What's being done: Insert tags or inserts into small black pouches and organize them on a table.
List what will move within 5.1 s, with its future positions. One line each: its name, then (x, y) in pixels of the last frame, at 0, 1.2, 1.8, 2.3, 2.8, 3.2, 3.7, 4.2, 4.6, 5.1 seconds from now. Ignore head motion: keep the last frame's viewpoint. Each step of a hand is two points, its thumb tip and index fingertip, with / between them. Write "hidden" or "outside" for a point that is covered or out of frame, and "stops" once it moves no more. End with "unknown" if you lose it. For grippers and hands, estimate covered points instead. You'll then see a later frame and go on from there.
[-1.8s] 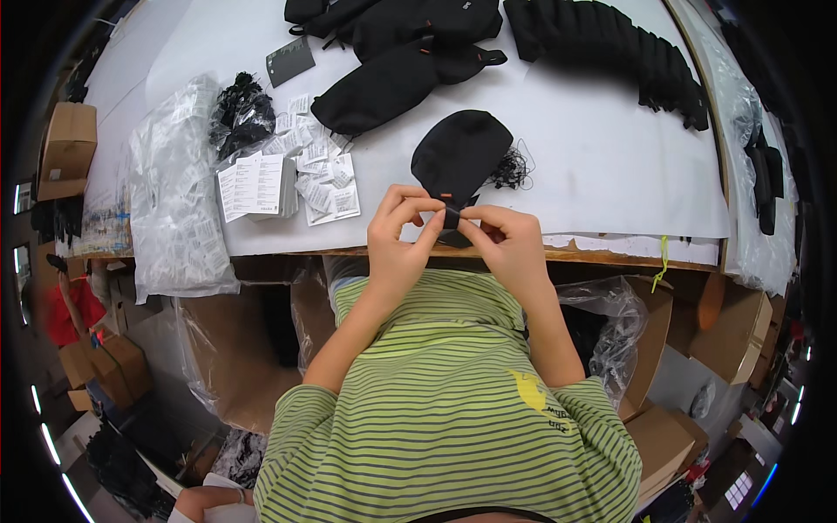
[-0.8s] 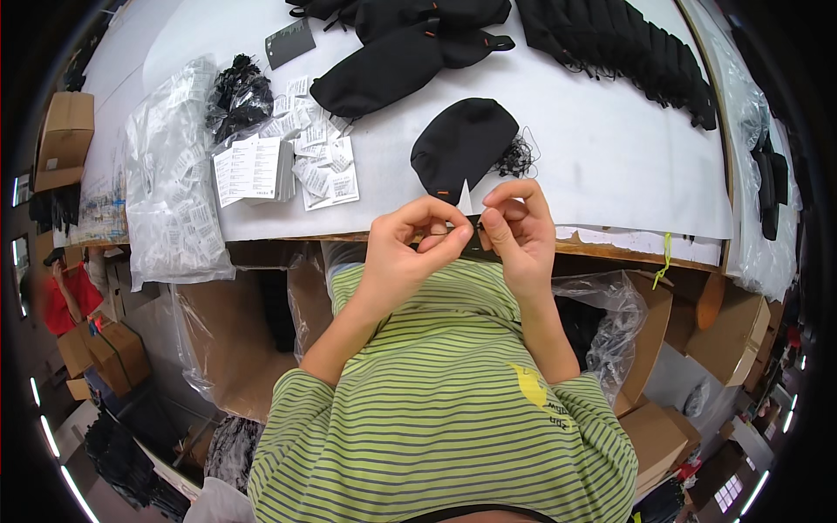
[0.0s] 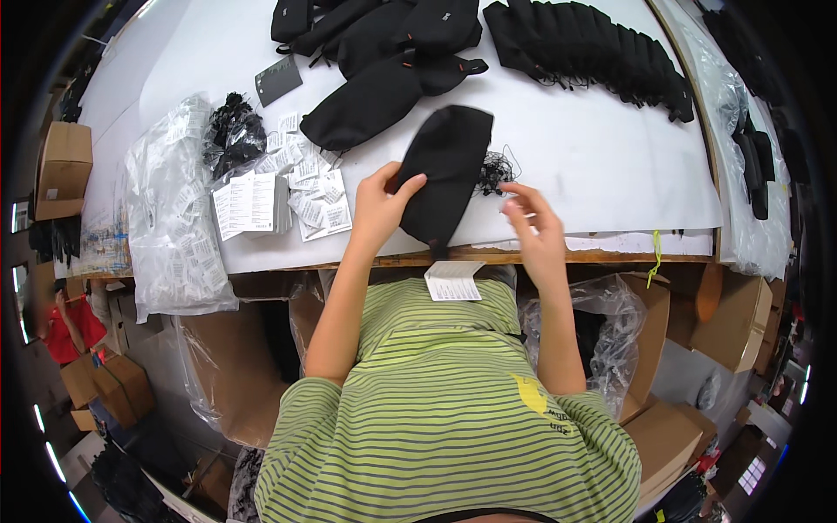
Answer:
black zip pouch: (445, 173) (434, 232) (399, 234) (393, 240) (402, 269) (421, 285) (408, 287) (430, 283) (417, 273) (442, 278)
folded black and white tag: (452, 280) (494, 285) hidden hidden hidden (499, 278) (509, 275) (553, 198) (550, 180) (500, 205)
left hand: (424, 181)/(414, 181) (402, 229)/(392, 220) (405, 259)/(414, 240) (400, 266)/(406, 248) (414, 311)/(410, 295) (406, 303)/(413, 290) (387, 297)/(399, 289) (405, 301)/(398, 289) (398, 294)/(390, 280) (424, 294)/(417, 282)
right hand: (507, 203)/(501, 190) (469, 219)/(472, 216) (445, 242)/(450, 234) (433, 256)/(437, 246) (434, 242)/(427, 223) (488, 296)/(487, 270) (495, 296)/(502, 260) (566, 181)/(553, 197) (562, 169)/(549, 177) (499, 202)/(512, 230)

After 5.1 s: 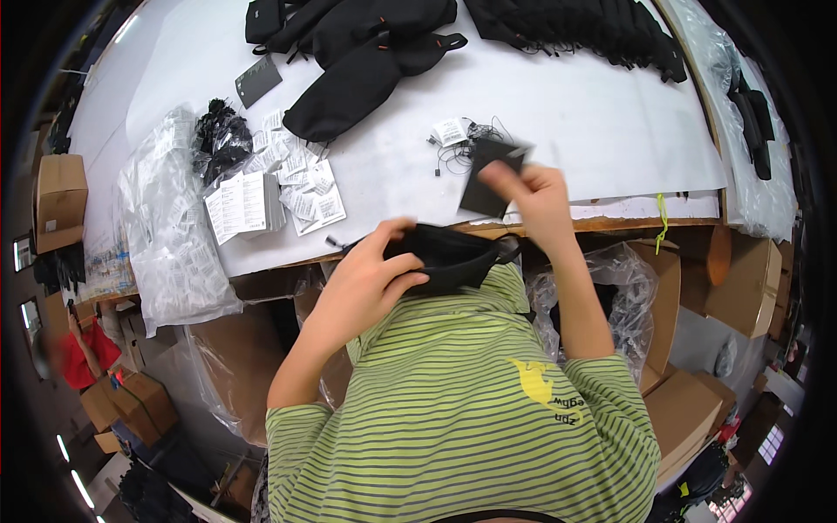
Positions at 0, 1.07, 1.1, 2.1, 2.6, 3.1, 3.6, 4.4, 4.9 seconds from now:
black zip pouch: (438, 258) (477, 198) (475, 195) (420, 208) (427, 216) (377, 189) (381, 180) (444, 296) (557, 169)
small white sachet: (450, 132) (466, 192) (466, 192) hidden hidden hidden hidden hidden hidden
left hand: (423, 277)/(415, 265) (447, 167)/(439, 143) (442, 178)/(437, 151) (433, 218)/(425, 194) (440, 219)/(431, 197) (376, 177)/(394, 170) (375, 182)/(383, 167) (395, 296)/(407, 272) (267, 224)/(263, 199)
right hand: (492, 175)/(508, 203) (498, 238)/(501, 222) (497, 232)/(499, 216) (470, 137)/(464, 111) (480, 156)/(480, 139) (450, 241)/(443, 230) (445, 252)/(410, 216) (515, 292)/(498, 267) (598, 169)/(596, 147)

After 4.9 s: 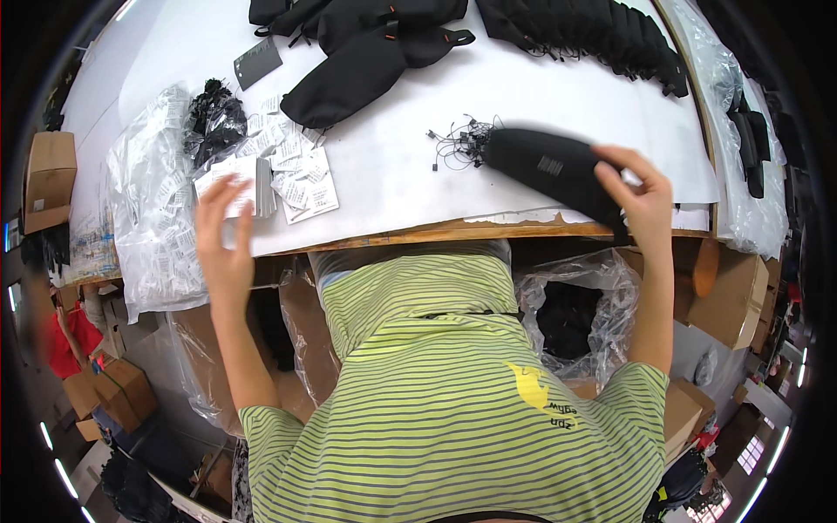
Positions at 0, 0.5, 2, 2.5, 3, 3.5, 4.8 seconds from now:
black zip pouch: (555, 170) (563, 98) (542, 114) stops
folded black and white tag: (233, 186) (231, 186) (311, 182) (373, 202) (385, 204) (387, 214) (500, 76)
black tag string: hidden hidden (466, 86) (402, 179) (416, 180) (418, 187) (474, 117)
left hand: (258, 210)/(255, 184) (233, 192)/(216, 183) (330, 190)/(297, 165) (389, 202)/(387, 178) (397, 205)/(391, 178) (401, 214)/(403, 192) (467, 122)/(477, 135)
right hand: (596, 173)/(595, 151) (556, 129)/(588, 109) (462, 91)/(462, 81) (408, 190)/(418, 159) (420, 192)/(435, 164) (422, 194)/(426, 179) (555, 58)/(545, 59)

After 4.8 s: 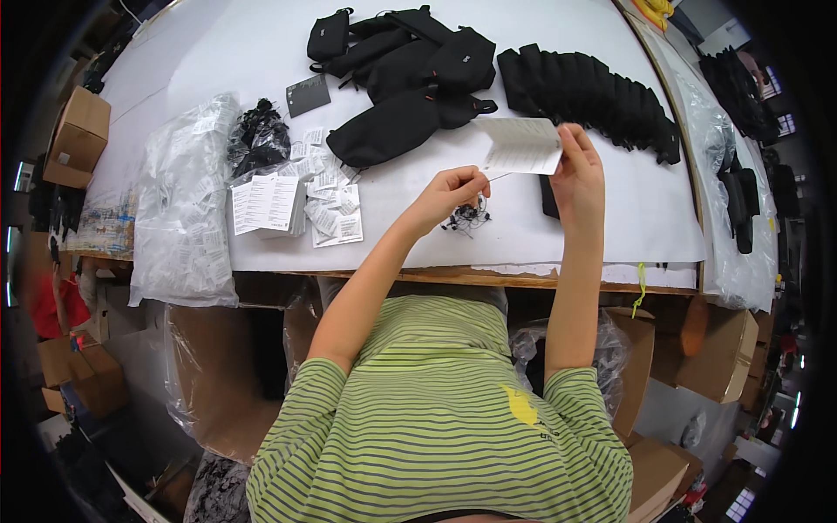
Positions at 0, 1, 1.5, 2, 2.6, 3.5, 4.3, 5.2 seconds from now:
black zip pouch: (385, 128) (383, 198) (377, 193) (388, 196) (388, 196) (388, 196) (413, 218) (425, 263)
folded black and white tag: (521, 145) (441, 220) (421, 251) (446, 240) (443, 227) (449, 221) (463, 206) (460, 253)
black tag string: (494, 178) (419, 237) (409, 249) (443, 252) (447, 260) (453, 257) (499, 266) hidden
left hand: (487, 182)/(493, 195) (403, 244)/(399, 237) (365, 249)/(364, 245) (418, 252)/(400, 200) (439, 262)/(420, 202) (457, 268)/(457, 231) (375, 222)/(383, 208) (396, 276)/(411, 264)
right hand: (565, 133)/(558, 133) (435, 238)/(434, 238) (437, 251)/(437, 243) (471, 251)/(475, 236) (454, 257)/(449, 237) (461, 265)/(462, 246) (525, 273)/(521, 251) (485, 278)/(462, 235)

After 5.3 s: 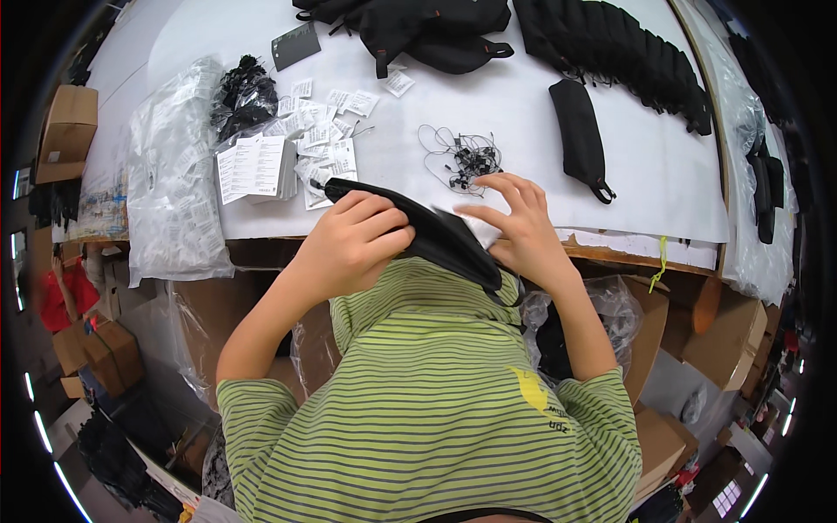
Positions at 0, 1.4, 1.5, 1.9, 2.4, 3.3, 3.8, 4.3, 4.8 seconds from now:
black zip pouch: (421, 233) (434, 260) (435, 264) (439, 272) (449, 244) (434, 217) (438, 223) (396, 177) (445, 232)
folded black and white tag: (468, 225) (552, 202) (536, 197) (506, 187) hidden hidden hidden hidden hidden
black tag string: hidden (526, 243) (523, 245) (509, 241) hidden hidden hidden hidden hidden
left hand: (389, 246)/(406, 232) (404, 285)/(400, 271) (403, 290)/(399, 276) (411, 294)/(406, 282) (434, 264)/(435, 246) (391, 201)/(393, 188) (411, 219)/(410, 199) (389, 181)/(382, 161) (447, 229)/(441, 203)
right hand: (493, 236)/(468, 204) (569, 189)/(555, 198) (551, 190)/(535, 205) (524, 186)/(507, 211) (459, 245)/(481, 244) (471, 247)/(482, 239) (459, 248)/(472, 238) (462, 209)/(469, 209) (498, 165)/(501, 136)

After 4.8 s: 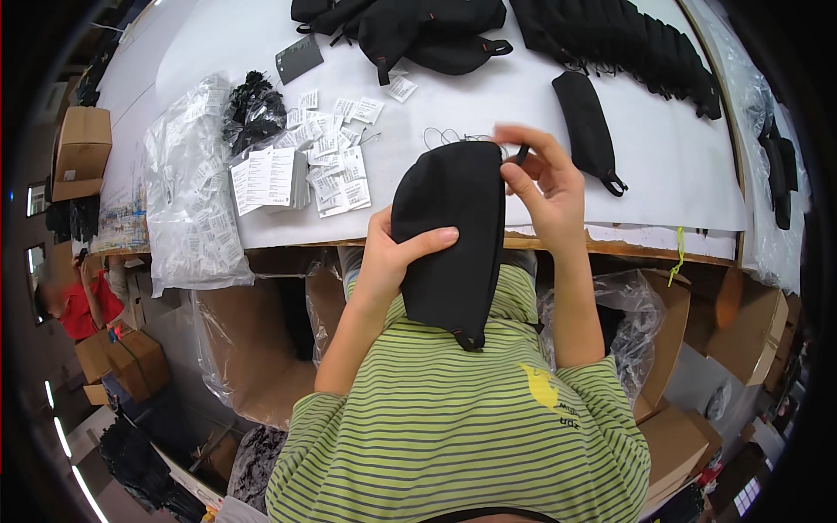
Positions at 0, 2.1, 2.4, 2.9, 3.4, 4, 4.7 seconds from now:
black zip pouch: (450, 235) (431, 220) (440, 236) (561, 141) (603, 126) (597, 122) (601, 130)
left hand: (453, 231)/(448, 205) (398, 213)/(384, 169) (389, 219)/(387, 205) (334, 190)/(336, 174) (266, 178)/(241, 163) (276, 177)/(249, 161) (270, 174)/(240, 160)
right hand: (501, 165)/(502, 136) (487, 239)/(487, 179) (517, 230)/(501, 200) (619, 163)/(619, 136) (603, 161)/(634, 139) (574, 124)/(612, 88) (507, 154)/(516, 153)

